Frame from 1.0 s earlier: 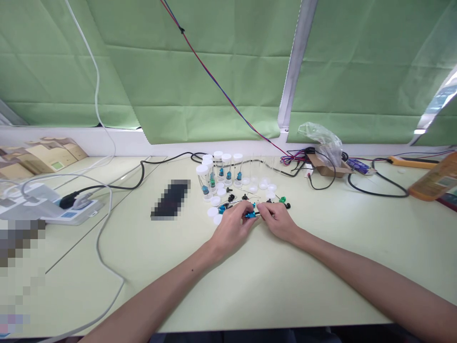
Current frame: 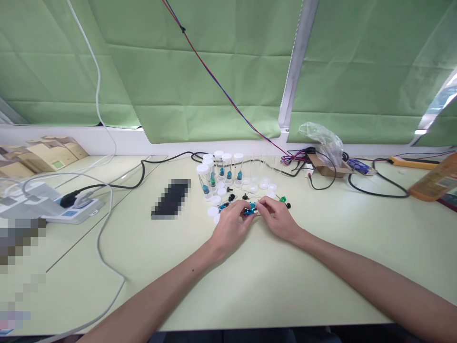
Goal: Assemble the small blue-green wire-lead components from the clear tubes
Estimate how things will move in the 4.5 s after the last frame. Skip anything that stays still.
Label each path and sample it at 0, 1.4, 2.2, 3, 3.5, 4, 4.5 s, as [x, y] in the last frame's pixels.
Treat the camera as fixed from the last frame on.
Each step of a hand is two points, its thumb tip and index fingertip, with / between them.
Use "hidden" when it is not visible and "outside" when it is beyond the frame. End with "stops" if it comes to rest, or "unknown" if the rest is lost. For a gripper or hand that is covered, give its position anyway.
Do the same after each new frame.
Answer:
right hand: [257, 204]/[258, 212] [258, 204]/[257, 209] [259, 200]/[267, 217] [258, 204]/[256, 208] [258, 201]/[268, 214] [257, 206]/[253, 207] [258, 202]/[264, 216]

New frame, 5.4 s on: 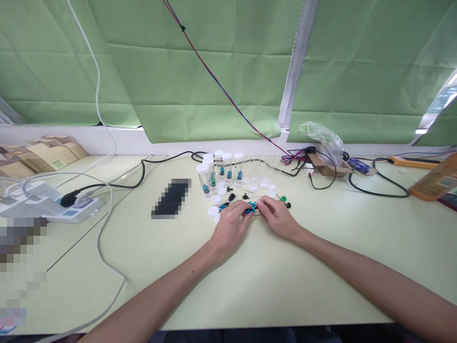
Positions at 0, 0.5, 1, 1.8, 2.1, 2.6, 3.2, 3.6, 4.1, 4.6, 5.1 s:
right hand: [259, 203]/[262, 214] [259, 200]/[265, 216] [257, 205]/[255, 211] [258, 201]/[263, 216] [257, 204]/[256, 209] [258, 202]/[266, 218] [258, 203]/[255, 207] [258, 204]/[259, 213] [259, 200]/[266, 217] [258, 203]/[261, 214] [258, 201]/[266, 217]

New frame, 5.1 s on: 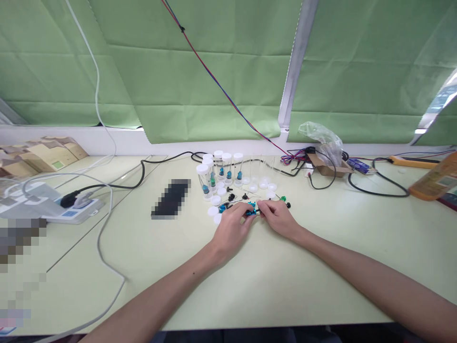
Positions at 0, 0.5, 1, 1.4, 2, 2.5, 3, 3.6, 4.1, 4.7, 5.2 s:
right hand: [258, 202]/[266, 218] [258, 204]/[266, 219] [258, 204]/[257, 212] [259, 206]/[262, 219] [260, 207]/[259, 212] [259, 207]/[253, 201] [257, 207]/[253, 206] [258, 203]/[264, 216] [256, 207]/[253, 203] [257, 206]/[254, 206] [258, 205]/[255, 207]

